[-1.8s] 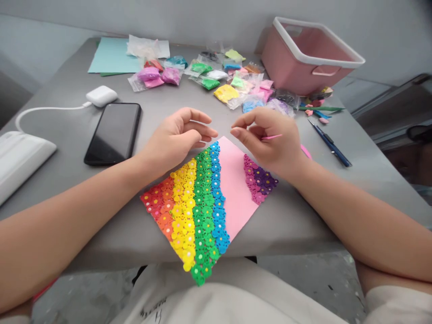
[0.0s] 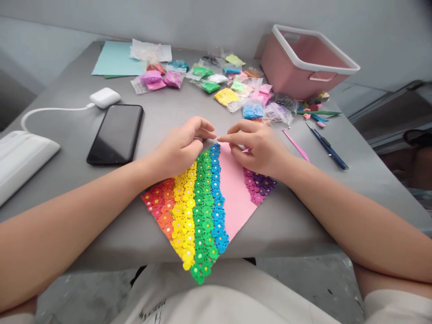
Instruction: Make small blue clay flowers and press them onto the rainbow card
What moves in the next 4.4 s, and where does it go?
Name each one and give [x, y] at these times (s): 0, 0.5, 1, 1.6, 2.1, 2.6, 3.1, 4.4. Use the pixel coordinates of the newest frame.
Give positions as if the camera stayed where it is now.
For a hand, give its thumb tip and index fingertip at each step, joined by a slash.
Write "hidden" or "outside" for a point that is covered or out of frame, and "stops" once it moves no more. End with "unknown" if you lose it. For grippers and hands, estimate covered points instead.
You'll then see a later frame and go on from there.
pink card with rainbow clay flowers: [208, 200] [208, 200] [208, 200] [208, 200] [208, 200] [208, 200] [205, 202] [229, 83]
pink pointed sculpting tool: [243, 151] [250, 146] [259, 140] [247, 135] [245, 138] [272, 118] [252, 141] [303, 89]
left hand: [198, 150]/[211, 134] [197, 150]/[214, 138] [198, 148]/[216, 139] [200, 152]/[216, 137] [201, 152]/[217, 139] [218, 165]/[218, 143] [217, 166]/[220, 133] [192, 92]/[185, 91]
right hand: [233, 147]/[214, 144] [229, 148]/[216, 151] [236, 133]/[223, 141] [231, 122]/[235, 145] [225, 128]/[234, 150] [262, 94]/[248, 123] [228, 152]/[236, 140] [277, 91]/[290, 85]

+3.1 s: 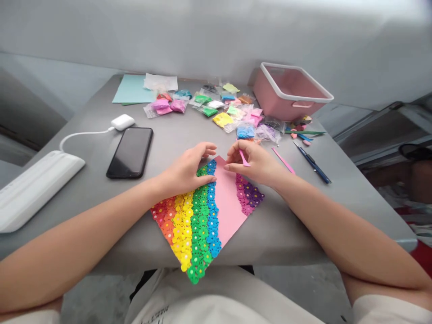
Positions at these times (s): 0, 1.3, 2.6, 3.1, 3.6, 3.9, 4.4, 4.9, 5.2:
pink card with rainbow clay flowers: [204, 211] [221, 122] [224, 144] [196, 138] [194, 131] [196, 122] [194, 119] [183, 116] [175, 113]
pink pointed sculpting tool: [244, 159] [283, 119] [267, 126] [255, 144] [248, 140] [249, 145] [249, 147] [269, 130] [310, 110]
left hand: [214, 180]/[217, 152] [194, 124]/[190, 121] [204, 165]/[209, 141] [169, 113]/[167, 108] [143, 89]/[159, 111] [189, 128]/[185, 115] [191, 135]/[185, 117] [182, 129]/[176, 111] [168, 95]/[172, 98]
right hand: [224, 168]/[231, 158] [262, 121]/[274, 115] [246, 133]/[249, 127] [231, 150]/[240, 145] [233, 146]/[234, 140] [227, 145]/[235, 143] [227, 147]/[237, 146] [251, 130]/[259, 127] [293, 108]/[292, 106]

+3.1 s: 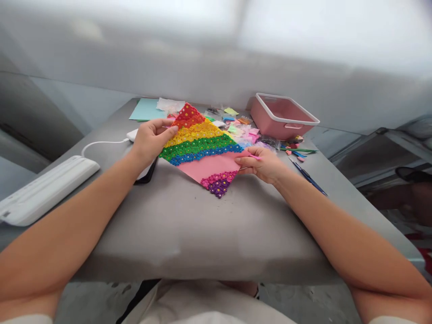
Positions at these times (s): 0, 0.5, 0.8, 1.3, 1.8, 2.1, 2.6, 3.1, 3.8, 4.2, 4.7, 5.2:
pink card with rainbow clay flowers: [202, 148] [200, 142] [202, 135] [201, 132] [192, 130] [184, 128] hidden hidden [190, 135] stops
pink pointed sculpting tool: [252, 157] [247, 153] [247, 157] [247, 158] [265, 145] [298, 130] [297, 115] [253, 132] [261, 120] [267, 111] [254, 148] [256, 155]
clear bag of blue clay: [247, 142] [247, 142] [247, 142] [247, 142] [247, 142] [247, 142] [247, 142] [247, 142] [251, 134] [267, 106] [226, 155] [213, 156]
left hand: [179, 128]/[177, 124] [160, 108]/[170, 126] [196, 140]/[193, 130] [197, 146]/[192, 131] [189, 141]/[185, 126] [179, 114]/[181, 117] unknown
right hand: [232, 161]/[239, 158] [233, 158]/[234, 153] [228, 156]/[235, 155] [228, 157]/[237, 158] [249, 145]/[256, 142] [284, 128]/[283, 126] [280, 110]/[266, 119] [244, 139]/[249, 137] [244, 145]/[251, 142] [258, 122]/[256, 122] [221, 150]/[231, 152] [224, 163]/[228, 171]

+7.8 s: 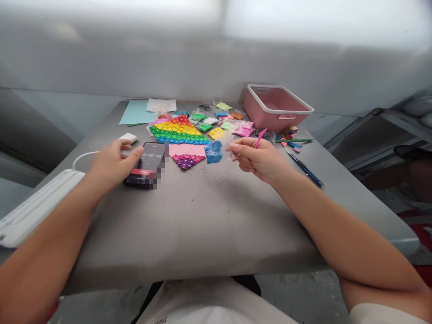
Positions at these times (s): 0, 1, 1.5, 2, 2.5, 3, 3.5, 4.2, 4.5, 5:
pink pointed sculpting tool: [259, 140] [246, 154] [241, 166] [244, 164] [238, 186] [235, 194] [240, 178] stops
clear bag of blue clay: [217, 150] [207, 162] [198, 165] [204, 161] [212, 165] [205, 176] [216, 166] stops
left hand: [145, 149]/[135, 143] [211, 172]/[201, 170] [171, 168]/[156, 156] [149, 169]/[136, 150] [216, 180]/[203, 191] [209, 182]/[199, 200] [192, 167]/[188, 177] [148, 143]/[145, 134] [157, 156]/[143, 138] [156, 157]/[145, 138]
right hand: [227, 149]/[229, 152] [213, 163]/[217, 168] [208, 169]/[215, 176] [211, 168]/[218, 172] [204, 181]/[214, 189] [209, 187]/[218, 197] [223, 169]/[236, 178] [226, 169]/[242, 178] stops

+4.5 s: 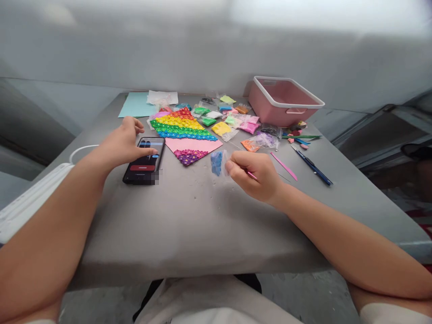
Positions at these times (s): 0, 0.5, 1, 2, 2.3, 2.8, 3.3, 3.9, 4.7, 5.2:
pink pointed sculpting tool: [250, 175] [250, 174] [242, 179] [255, 160] [252, 164] [254, 166] [257, 172] [254, 174] [252, 172] [244, 174]
clear bag of blue clay: [219, 164] [218, 164] [206, 178] [207, 165] [207, 168] [206, 165] [207, 167] [209, 167] [209, 166] [204, 172]
left hand: [157, 151]/[142, 131] [156, 152]/[144, 132] [220, 191]/[218, 162] [214, 164]/[209, 164] [216, 165]/[211, 166] [207, 156]/[205, 159] [212, 162]/[207, 162] [218, 176]/[200, 175] [217, 177]/[199, 169] [220, 182]/[203, 174]
right hand: [232, 164]/[248, 175] [232, 165]/[249, 175] [217, 171]/[229, 186] [220, 164]/[217, 166] [219, 167]/[212, 165] [221, 166]/[212, 166] [217, 171]/[213, 166] [213, 178]/[216, 175] [213, 177]/[211, 167] [212, 182]/[211, 178]

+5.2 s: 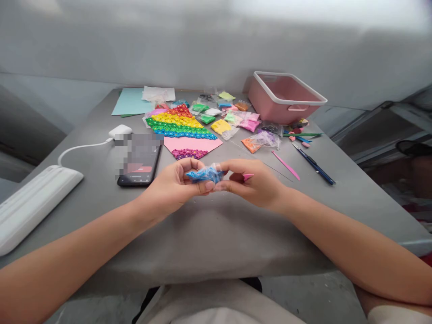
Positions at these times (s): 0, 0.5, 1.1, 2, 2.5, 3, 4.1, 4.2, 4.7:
pink pointed sculpting tool: [247, 176] [286, 131] [219, 200] [224, 199] [264, 151] [254, 172] [254, 182] [251, 179] [269, 149]
clear bag of blue clay: [205, 175] [187, 148] [183, 147] [182, 146] [195, 156] [206, 183] [218, 194] [220, 191] [221, 169]
lump of blue clay: [217, 176] [246, 131] [227, 157] [208, 182] [209, 185] stops
left hand: [222, 186]/[204, 177] [200, 152]/[191, 155] [195, 148]/[187, 153] [195, 149]/[187, 152] [211, 163]/[197, 157] [209, 166]/[208, 160] [216, 178]/[214, 183] [217, 178]/[216, 183] [213, 168]/[204, 168]
right hand: [214, 184]/[211, 180] [244, 136]/[242, 129] [221, 192]/[199, 179] [228, 193]/[206, 181] [225, 156]/[221, 153] [217, 178]/[229, 183] [214, 184]/[220, 187] [214, 182]/[221, 188] [226, 150]/[230, 158]

